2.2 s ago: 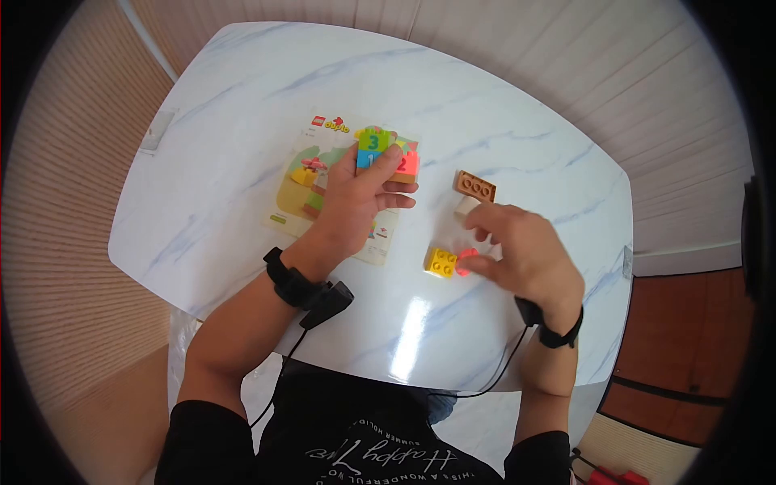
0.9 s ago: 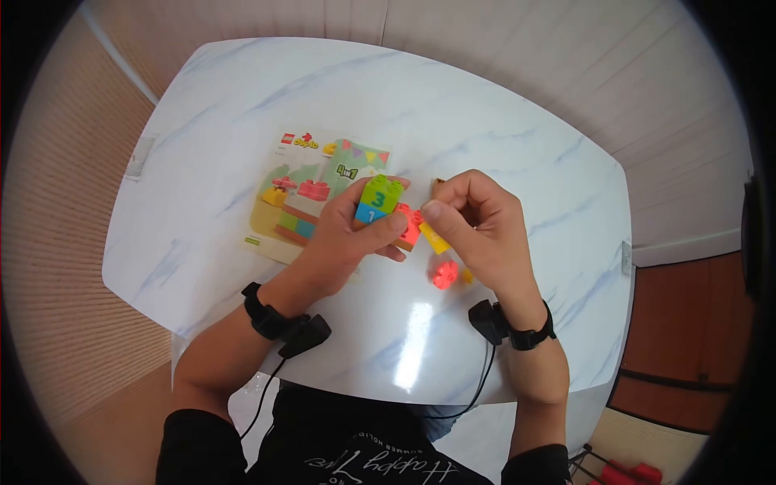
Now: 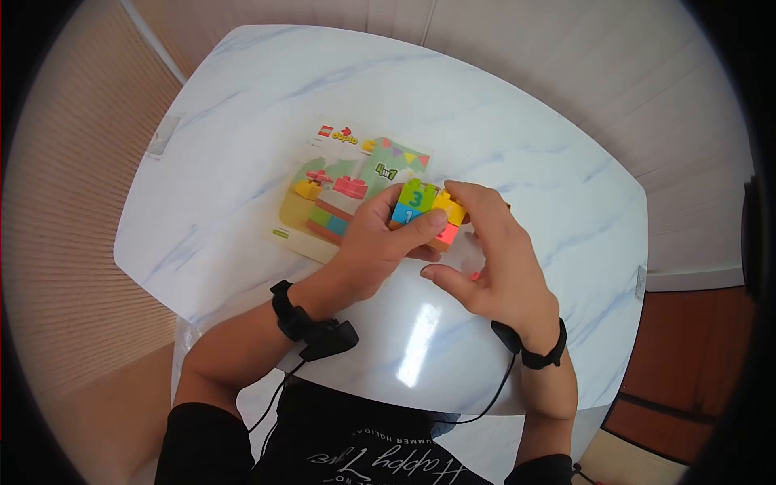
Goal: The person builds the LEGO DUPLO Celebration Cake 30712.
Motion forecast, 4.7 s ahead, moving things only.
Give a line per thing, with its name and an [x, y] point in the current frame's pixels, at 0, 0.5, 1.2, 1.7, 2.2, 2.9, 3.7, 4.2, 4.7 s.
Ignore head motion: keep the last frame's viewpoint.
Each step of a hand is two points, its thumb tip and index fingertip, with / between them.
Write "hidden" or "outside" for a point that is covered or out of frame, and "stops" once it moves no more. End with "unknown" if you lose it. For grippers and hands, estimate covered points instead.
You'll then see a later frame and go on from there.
numbered DUPLO brick stack (cake base): [424, 221] [394, 177] [356, 147] [365, 146] [390, 157] [425, 175] [398, 155] [394, 162] [452, 224]
yellow DUPLO brick: [449, 207] [415, 158] [366, 127] [374, 128] [403, 140] [441, 159] [412, 134] [405, 139] [472, 210]
brown DUPLO plate: [489, 205] [489, 205] [489, 205] [489, 205] [489, 205] [489, 205] [489, 205] [506, 210] [534, 209]
left hand: [444, 213]/[439, 198] [407, 179]/[415, 171] [362, 138]/[372, 136] [351, 151]/[378, 144] [446, 167]/[449, 172] [434, 172]/[435, 159] [399, 138]/[416, 143] [400, 144]/[411, 146] [472, 218]/[466, 200]
right hand: [437, 246]/[453, 202] [475, 240]/[497, 171] [512, 219]/[526, 194] [506, 227]/[515, 218] [509, 222]/[522, 205] [548, 219]/[562, 213] [542, 225]/[538, 200] [529, 226]/[525, 202] [560, 227]/[547, 186]

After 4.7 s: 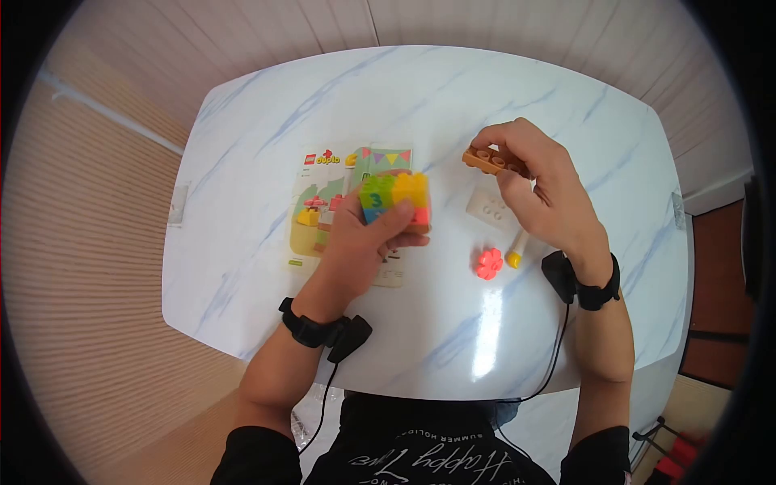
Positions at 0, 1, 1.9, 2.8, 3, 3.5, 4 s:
numbered DUPLO brick stack (cake base): [395, 210] [431, 242] [414, 243] [417, 241] [418, 237] stops
yellow DUPLO brick: [410, 189] hidden hidden hidden [434, 229] stops
brown DUPLO plate: [493, 162] [452, 226] [418, 226] [410, 209] [423, 204] [444, 194] [451, 201]
left hand: [407, 198]/[408, 180] [458, 254]/[452, 214] [448, 245]/[443, 211] [448, 247]/[441, 216] [442, 235]/[436, 204] [434, 229]/[425, 183] [434, 233]/[422, 187]
right hand: [513, 173]/[478, 134] [468, 237]/[431, 203] [439, 240]/[403, 203] [444, 231]/[411, 203] [456, 224]/[426, 197] [472, 209]/[448, 184] [463, 220]/[439, 186]

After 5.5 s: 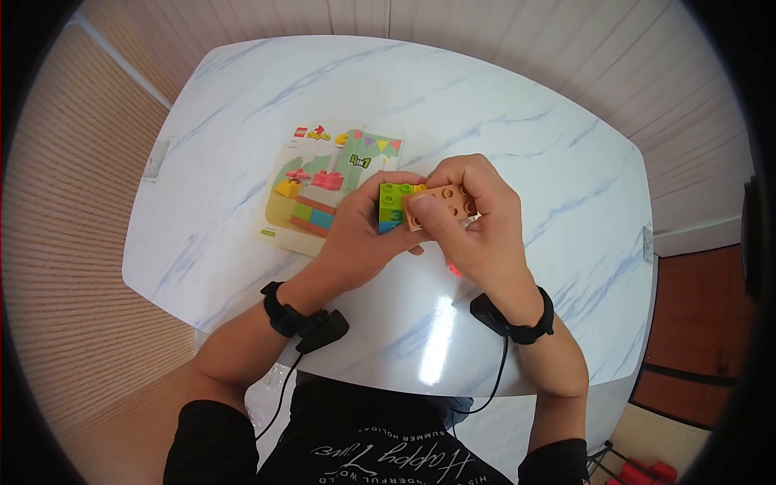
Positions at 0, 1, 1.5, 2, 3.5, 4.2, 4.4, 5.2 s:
numbered DUPLO brick stack (cake base): [395, 213] [407, 230] [405, 208] [321, 137] [394, 194] [399, 211] [400, 215] [324, 139]
yellow DUPLO brick: [420, 189] [425, 200] [428, 206] [335, 122] [418, 199] [421, 226] [424, 231] [341, 127]
brown DUPLO plate: [441, 205] [419, 210] [413, 179] [317, 107] [416, 173] [425, 197] [425, 203] [325, 111]
white rounded DUPLO brick: hidden hidden hidden [475, 206] [459, 170] [437, 188] [436, 193] [325, 96]
left hand: [429, 228]/[425, 178] [438, 244]/[435, 194] [426, 206]/[410, 167] [314, 120]/[327, 122] [411, 186]/[402, 158] [418, 204]/[419, 173] [422, 211]/[422, 180] [308, 118]/[339, 125]
right hand: [414, 201]/[434, 187] [413, 196]/[431, 205] [435, 182]/[435, 168] [499, 155]/[508, 140] [471, 168]/[474, 145] [442, 189]/[441, 179] [442, 196]/[443, 186] [465, 258]/[482, 228]

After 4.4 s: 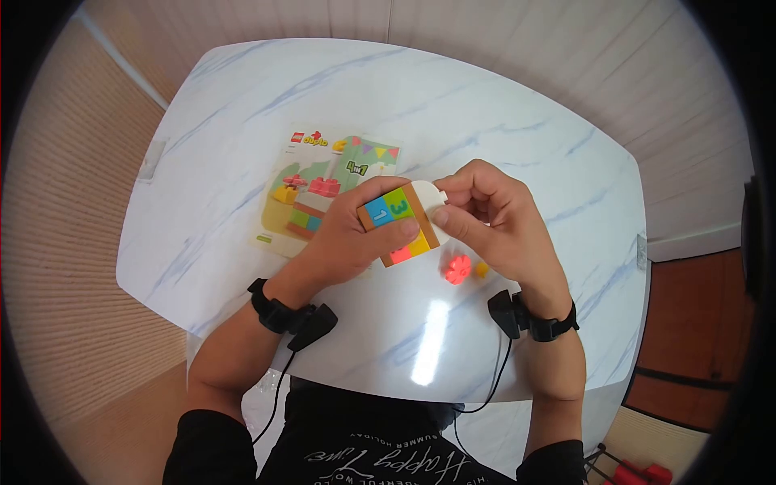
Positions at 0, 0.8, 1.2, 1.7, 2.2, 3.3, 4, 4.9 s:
numbered DUPLO brick stack (cake base): [395, 226] [318, 147] [329, 162] [381, 214] [389, 221] [328, 151] [405, 230] [407, 235]
yellow DUPLO brick: [418, 242] [336, 135] [355, 152] [411, 229] [413, 240] [353, 139] [431, 241] [432, 244]
brown DUPLO plate: [421, 215] [320, 119] [336, 133] [411, 198] [416, 210] [328, 125] [418, 220] [419, 226]
white rounded DUPLO brick: [432, 204] [321, 104] [339, 118] [427, 190] [432, 206] [326, 110] [424, 205] [423, 209]
coral pink DUPLO flower: [457, 268] [457, 268] [443, 274] [456, 173] [445, 191] [321, 88] [437, 184] [435, 190]
white toy candle with yellow flame: [483, 268] [483, 268] [483, 268] [483, 268] [483, 268] [510, 214] [480, 145] [465, 151]
left hand: [417, 223]/[417, 190] [303, 126]/[335, 133] [334, 139]/[339, 142] [406, 204]/[404, 179] [413, 213]/[411, 188] [330, 130]/[334, 124] [423, 229]/[416, 189] [424, 232]/[418, 192]
right hand: [438, 209]/[439, 198] [459, 269]/[476, 239] [463, 273]/[458, 256] [471, 199]/[467, 149] [462, 215]/[446, 167] [506, 226]/[511, 204] [473, 150]/[479, 131] [445, 165]/[457, 151]

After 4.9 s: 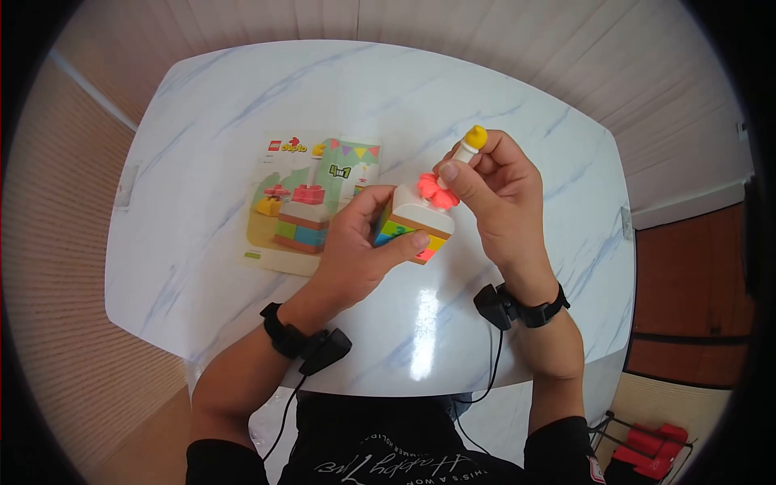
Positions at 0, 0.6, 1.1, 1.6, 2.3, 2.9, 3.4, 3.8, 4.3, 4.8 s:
numbered DUPLO brick stack (cake base): [409, 238] [415, 235] [414, 217] [483, 189] stops
yellow DUPLO brick: [433, 242] [440, 244] [436, 230] [465, 213] [498, 194] stops
brown DUPLO plate: [420, 227] [426, 229] [423, 211] [488, 182] stops
white rounded DUPLO brick: [422, 210] [427, 214] [434, 199] [497, 171] stops
coral pink DUPLO flower: [436, 190] [444, 196] [458, 190] [514, 167] stops
white toy candle with yellow flame: [467, 149] [478, 160] [492, 167] [535, 154] stops
left hand: [425, 232]/[413, 192] [432, 237]/[422, 195] [430, 234]/[413, 182] [419, 227]/[417, 194] [417, 221]/[417, 194] [415, 220]/[417, 196] [413, 216]/[417, 195] [409, 214]/[414, 193] [430, 240]/[443, 223] [425, 234]/[438, 218]
right hand: [444, 164]/[453, 148] [449, 171]/[460, 153] [438, 223]/[443, 180] [499, 180]/[505, 159] [512, 210]/[536, 168] [482, 401]/[473, 394] [461, 416]/[457, 412] [457, 429]/[456, 427] [454, 414]/[451, 404] [455, 412]/[455, 399]

